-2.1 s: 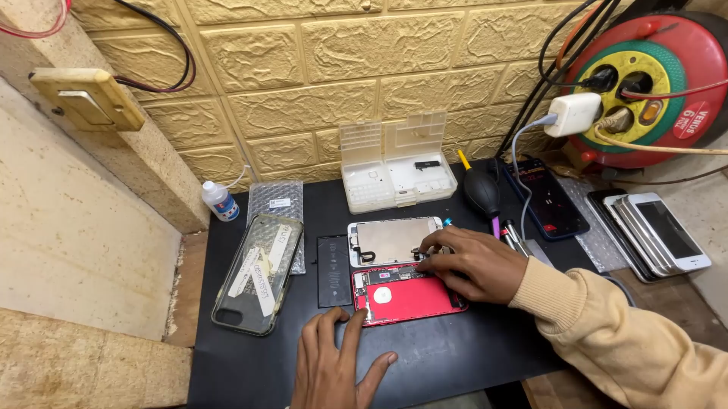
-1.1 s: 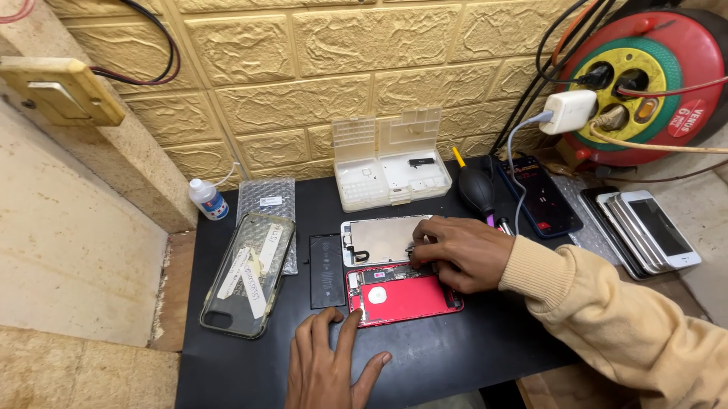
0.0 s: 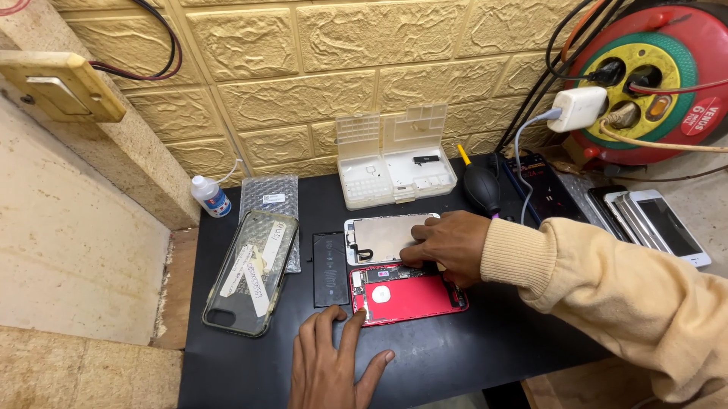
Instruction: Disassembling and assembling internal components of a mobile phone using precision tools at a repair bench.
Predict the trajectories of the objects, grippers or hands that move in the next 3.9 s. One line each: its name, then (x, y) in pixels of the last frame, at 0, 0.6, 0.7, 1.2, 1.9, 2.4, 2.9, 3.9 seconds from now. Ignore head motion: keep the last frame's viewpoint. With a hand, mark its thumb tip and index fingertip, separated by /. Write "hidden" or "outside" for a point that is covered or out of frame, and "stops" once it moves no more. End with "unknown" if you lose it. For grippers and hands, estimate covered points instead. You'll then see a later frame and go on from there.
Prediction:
left hand: (390, 351)/(362, 316) (394, 328)/(357, 284) (393, 323)/(354, 281) (387, 319)/(356, 282) (384, 323)/(361, 288) (385, 324)/(361, 290) (387, 320)/(360, 287) (388, 321)/(363, 284)
right hand: (451, 275)/(419, 265) (473, 304)/(464, 251) (465, 311)/(456, 251) (460, 301)/(460, 256) (464, 304)/(467, 256) (464, 305)/(467, 257) (464, 301)/(467, 257) (511, 263)/(524, 265)

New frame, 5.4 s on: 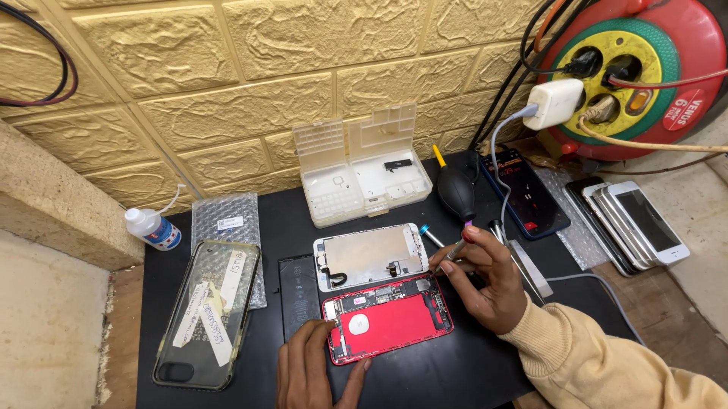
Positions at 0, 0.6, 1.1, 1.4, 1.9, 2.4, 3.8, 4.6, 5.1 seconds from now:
right hand: (448, 266)/(467, 230) (457, 265)/(466, 231) (439, 271)/(464, 238) (451, 270)/(466, 238) (444, 273)/(465, 240) (436, 277)/(464, 240) stops

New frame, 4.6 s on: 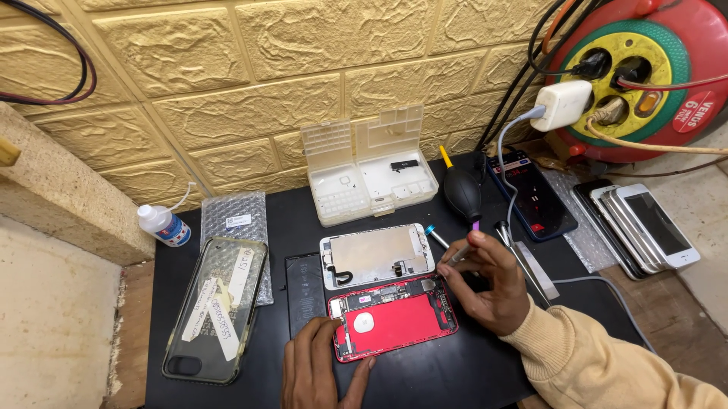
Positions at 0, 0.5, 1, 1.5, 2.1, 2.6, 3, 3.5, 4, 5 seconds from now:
red-capped precision screwdriver: (457, 256) (458, 253) (462, 249) (464, 241) (462, 249) (458, 258) (461, 256) (459, 258) (457, 258) (462, 249)
right hand: (445, 271)/(472, 237) (443, 272)/(472, 231) (448, 267)/(478, 224) (450, 259)/(482, 211) (451, 269)/(476, 226) (453, 273)/(474, 238) (450, 270)/(475, 235) (452, 272)/(473, 239) (454, 273)/(471, 240) (453, 264)/(481, 223)

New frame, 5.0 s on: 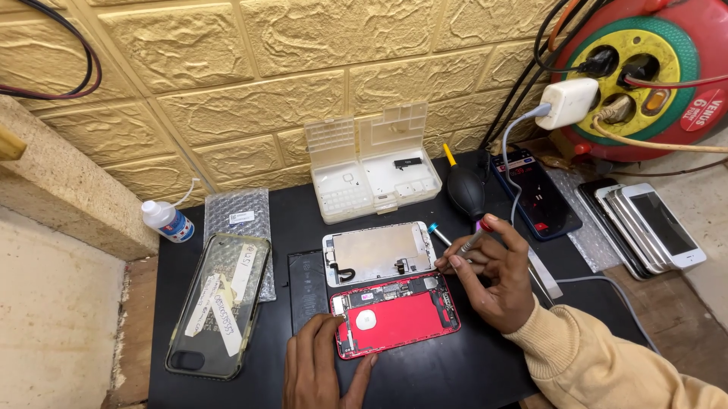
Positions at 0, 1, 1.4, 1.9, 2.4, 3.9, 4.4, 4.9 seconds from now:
red-capped precision screwdriver: (465, 247) (472, 235) (433, 290) (419, 289) (412, 284) (451, 315) (456, 276) (431, 287)
left hand: (373, 353)/(341, 319) (374, 353)/(340, 318) (372, 353)/(339, 319) (371, 354)/(338, 319) (370, 353)/(337, 319) (398, 354)/(369, 318) (422, 339)/(409, 318) (419, 354)/(406, 335)
right hand: (456, 262)/(485, 221) (462, 250)/(494, 200) (437, 295)/(413, 289) (428, 296)/(404, 289) (420, 298)/(407, 280) (437, 320)/(423, 306) (442, 288)/(438, 282) (438, 292)/(430, 285)

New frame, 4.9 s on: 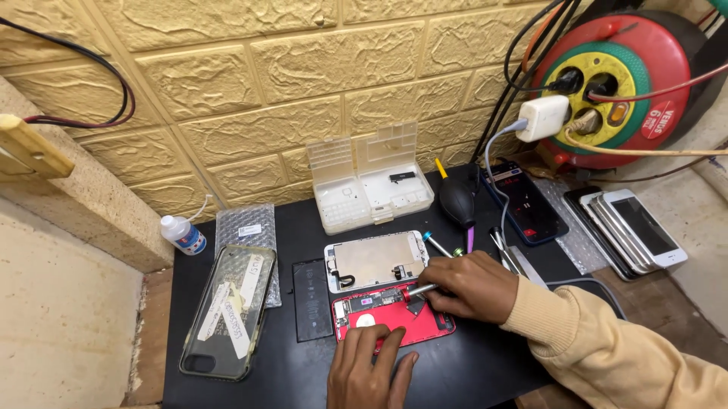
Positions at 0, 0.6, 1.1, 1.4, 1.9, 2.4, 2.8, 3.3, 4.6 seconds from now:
red-capped precision screwdriver: (425, 289) (413, 180) (420, 185) (426, 182) (511, 258) (499, 266) (494, 264) (487, 261) (487, 261)
left hand: (414, 348)/(402, 332) (415, 349)/(401, 332) (416, 352)/(402, 332) (414, 350)/(401, 333) (413, 350)/(402, 333) (418, 352)/(407, 330) (431, 325)/(410, 311) (405, 386)/(385, 356) (416, 296)/(410, 303)
right hand: (432, 294)/(425, 287) (420, 188)/(431, 186) (421, 192)/(425, 188) (420, 190)/(424, 193) (511, 269)/(508, 256) (500, 279)/(507, 274) (461, 294)/(457, 289) (480, 283)/(479, 277) (432, 313)/(439, 299)

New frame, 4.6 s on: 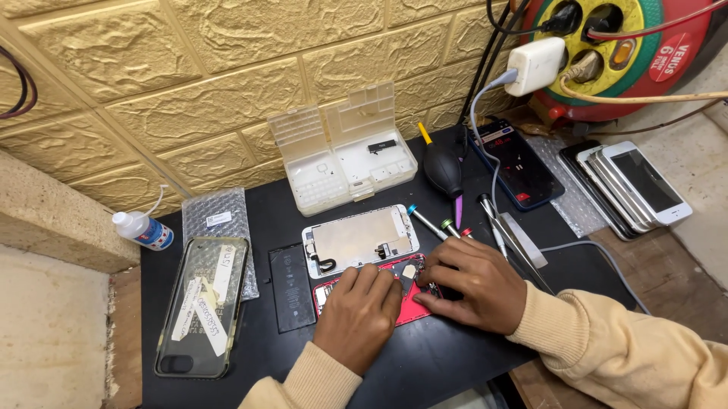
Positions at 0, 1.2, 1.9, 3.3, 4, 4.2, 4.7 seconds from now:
left hand: (397, 280)/(391, 287) (412, 289)/(396, 284) stops
right hand: (414, 297)/(421, 282) (417, 286)/(422, 285) (411, 287)/(418, 281) (423, 279)/(425, 280) (420, 283)/(431, 286) (421, 282)/(432, 287) (426, 280)/(431, 281)

